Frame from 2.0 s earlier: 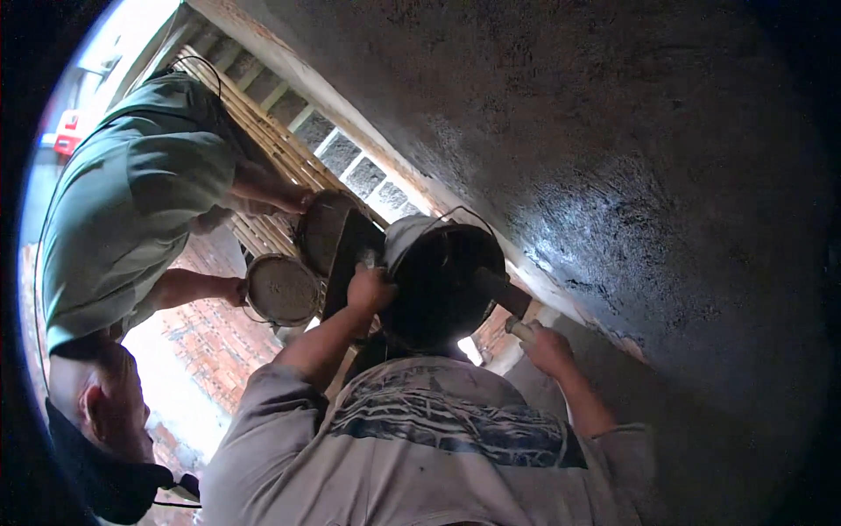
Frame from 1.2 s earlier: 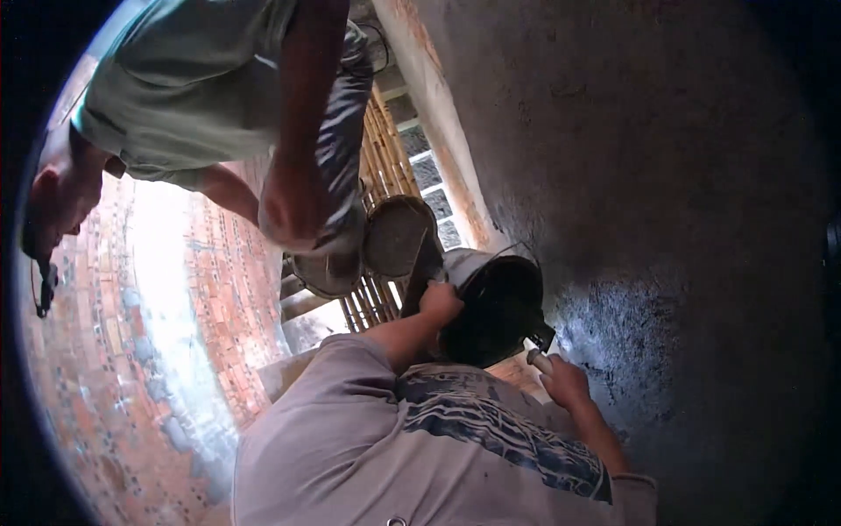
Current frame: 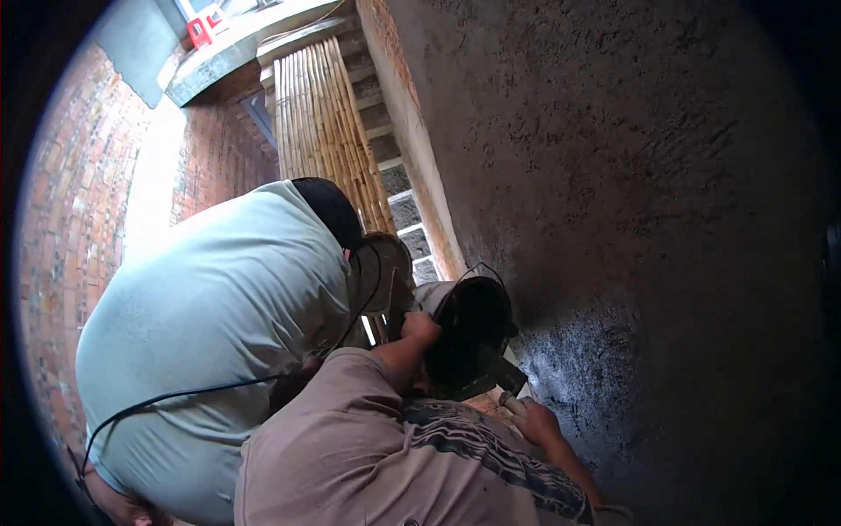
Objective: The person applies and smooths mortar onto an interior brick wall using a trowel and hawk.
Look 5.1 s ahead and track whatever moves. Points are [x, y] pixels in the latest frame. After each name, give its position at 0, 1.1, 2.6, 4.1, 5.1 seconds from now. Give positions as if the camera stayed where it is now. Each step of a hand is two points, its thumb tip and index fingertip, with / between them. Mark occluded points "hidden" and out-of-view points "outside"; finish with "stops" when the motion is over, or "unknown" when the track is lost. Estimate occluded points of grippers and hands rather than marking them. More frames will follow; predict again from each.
dark mortar-stained bucket with wire handle: [467, 331] [452, 330] [419, 271] [317, 271] [281, 309]
steel trowel with wooden handle: [503, 376] [493, 359] [446, 243] [341, 251] [375, 273]
rectangular plastering hawk (float): [398, 305] [376, 304] [267, 285] [239, 298] [238, 348]
left hand: [432, 328]/[424, 325] [409, 328]/[404, 325] [321, 307]/[324, 288] [267, 295]/[266, 296] [252, 340]/[251, 338]
right hand: [511, 418]/[520, 406] [506, 400]/[506, 391] [462, 299]/[448, 277] [372, 317]/[373, 301] [377, 292]/[382, 292]

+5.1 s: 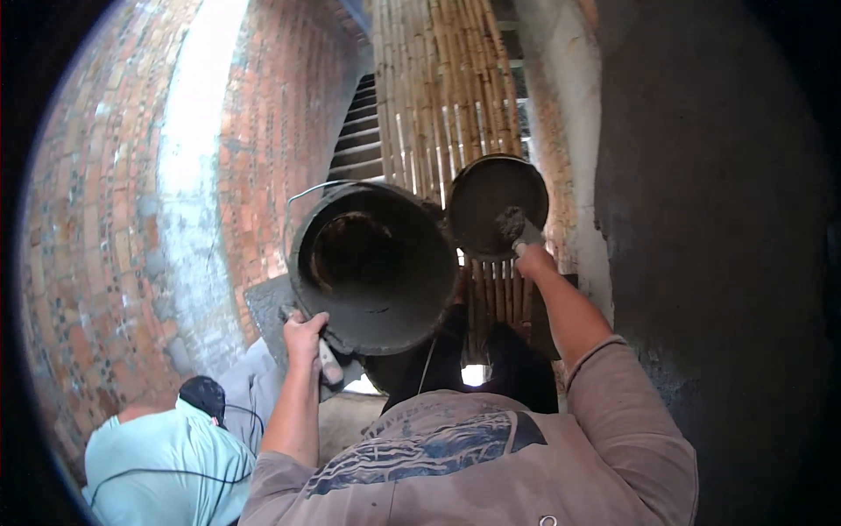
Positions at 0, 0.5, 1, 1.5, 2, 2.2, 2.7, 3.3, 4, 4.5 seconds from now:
dark mortar-stained bucket with wire handle: [373, 268] [348, 290] [318, 257] hidden hidden hidden hidden [348, 233] [307, 250] [317, 252]
steel trowel with wooden handle: [520, 230] [535, 231] [474, 296] [593, 295] [781, 285] hidden hidden hidden [681, 355] [707, 372]
rectangular plastering hawk (float): [296, 331] [276, 333] [205, 332] hidden hidden hidden hidden [207, 332] [288, 344] [295, 338]
left hand: [320, 319]/[318, 312] [312, 324]/[308, 314] [253, 318]/[251, 293] [157, 493]/[140, 453] unknown
right hand: [520, 260]/[524, 259] [562, 317]/[556, 292] [506, 338]/[506, 310] [565, 269]/[555, 199] [659, 392]/[666, 293] [769, 387]/[798, 300] [690, 472]/[685, 479] outside [644, 494]/[652, 470] [661, 501]/[670, 480]

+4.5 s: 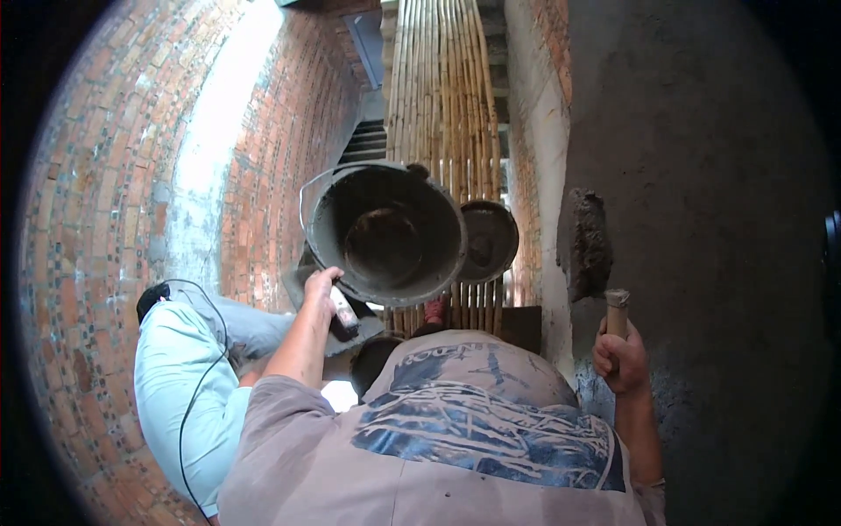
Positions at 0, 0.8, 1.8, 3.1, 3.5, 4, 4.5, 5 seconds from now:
dark mortar-stained bucket with wire handle: [386, 234] [382, 309] [463, 163] [517, 297] stops
steel trowel with wooden handle: [593, 256] [632, 351] [572, 243] [603, 242] [551, 195] [497, 196] [528, 227] [576, 260]
rectangular plastering hawk (float): [335, 309] [362, 373] [438, 207] [521, 224] [559, 229] [512, 238] [596, 300] [578, 297]
left hand: [333, 281]/[331, 282] [345, 342]/[345, 343] [426, 185]/[429, 190] [526, 228]/[519, 230] [553, 231]/[555, 238] [509, 229]/[512, 235] [510, 255]/[515, 260] [561, 275]/[559, 274]
right hand: [605, 343]/[605, 330] [631, 420]/[632, 410] [568, 285]/[570, 281] [594, 285]/[596, 282] [549, 245]/[552, 240] [512, 230]/[504, 227] [590, 293]/[592, 286] [581, 299]/[576, 293]

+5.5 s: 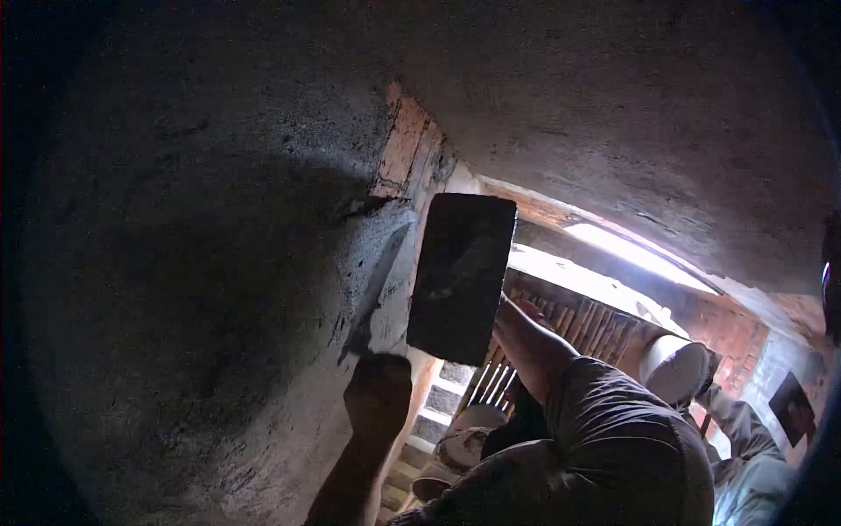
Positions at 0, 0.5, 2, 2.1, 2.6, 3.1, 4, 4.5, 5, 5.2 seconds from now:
steel trowel with wooden handle: [374, 296] [376, 427] [379, 338] [378, 318] [381, 279] [382, 399] [375, 412] [370, 419] stops
rectangular plastering hawk (float): [461, 279] [454, 197] [415, 310] [427, 304] [458, 299] [448, 211] [394, 192] [443, 237] [422, 195] [386, 211]
left hand: [390, 379]/[387, 377] [402, 484]/[398, 479] [376, 404]/[374, 394] [373, 396]/[373, 385] [394, 363]/[396, 348] [388, 460]/[392, 465] unknown
right hand: [470, 264]/[449, 262] [460, 198]/[457, 194] [427, 329]/[430, 310] [443, 319]/[445, 305] [462, 288]/[450, 297] [462, 206]/[456, 210] [398, 198]/[398, 190] [418, 239]/[416, 224] [414, 203]/[416, 192] [372, 221]/[376, 212]

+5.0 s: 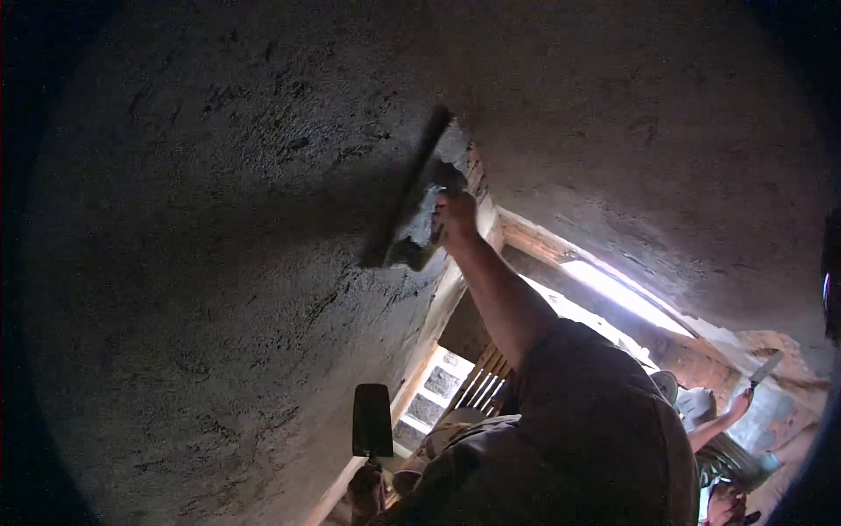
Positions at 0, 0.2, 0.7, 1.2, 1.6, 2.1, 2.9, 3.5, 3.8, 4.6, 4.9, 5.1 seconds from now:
steel trowel with wooden handle: [372, 425] [369, 420] [366, 433] [371, 446] [366, 447] [365, 446] [373, 400] [427, 240] [423, 232] [412, 250] [423, 246] [425, 236]
rectangular plastering hawk (float): [423, 195] [386, 210] [360, 195] [402, 248] [329, 158] [335, 276] [443, 317] [510, 291] [509, 288] [511, 287] [502, 279] [500, 282]
left hand: [367, 474]/[377, 483] [365, 480]/[375, 486] [355, 497]/[366, 499] [347, 512]/[356, 513] [345, 519]/[349, 520] [367, 474]/[370, 470] [367, 453]/[370, 457] [414, 274]/[416, 292] [413, 261]/[418, 273] [413, 295]/[398, 295] [413, 278]/[408, 291] [415, 264]/[412, 284]
right hand: [415, 203]/[417, 192] [373, 221]/[376, 211] [373, 199]/[382, 201] [425, 235]/[414, 246] [329, 174]/[337, 173] [341, 283]/[346, 285] [447, 284]/[448, 279] [509, 280]/[508, 271] [512, 279]/[511, 268] [510, 279]/[511, 263] [502, 274]/[507, 256] [502, 279]/[509, 260]

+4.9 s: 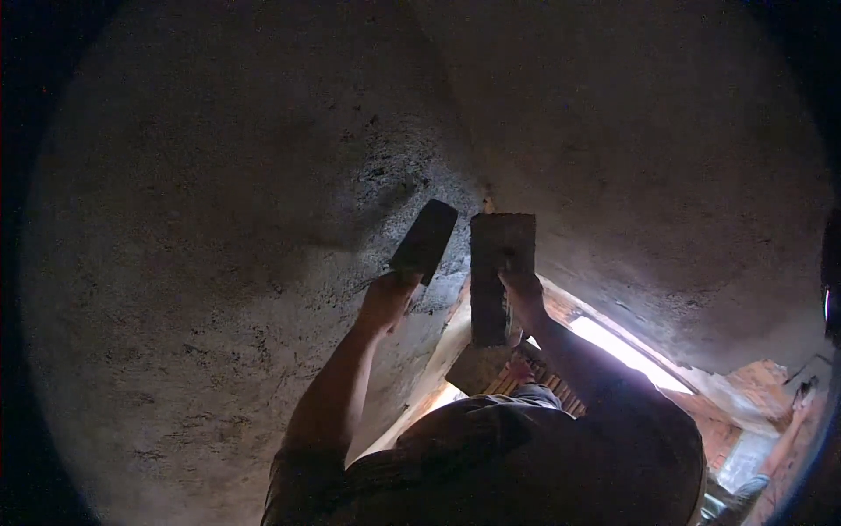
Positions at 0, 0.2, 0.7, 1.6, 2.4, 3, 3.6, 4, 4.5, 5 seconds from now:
steel trowel with wooden handle: [423, 246] [425, 236] [423, 226] [434, 233] [460, 215] [417, 221] [438, 251] [408, 350] [397, 275] [387, 328]
rectangular plastering hawk (float): [502, 279] [500, 282] [506, 280] [521, 259] [506, 278] [527, 269] [495, 279] [427, 259] [515, 289] [503, 303]
left hand: [414, 278]/[408, 291] [415, 264]/[412, 283] [424, 275]/[413, 280] [423, 305]/[413, 289] [384, 268]/[397, 241] [386, 315]/[382, 288] [370, 288]/[381, 268] [382, 379]/[386, 364] [380, 360]/[377, 346] [365, 388]/[360, 376]
right hand: [502, 274]/[507, 256] [502, 279]/[509, 260] [502, 284]/[512, 266] [515, 293]/[523, 282] [508, 283]/[502, 269] [518, 295]/[517, 272] [490, 291]/[487, 272] [454, 300]/[448, 284] [514, 313]/[508, 303] [492, 326]/[491, 309]

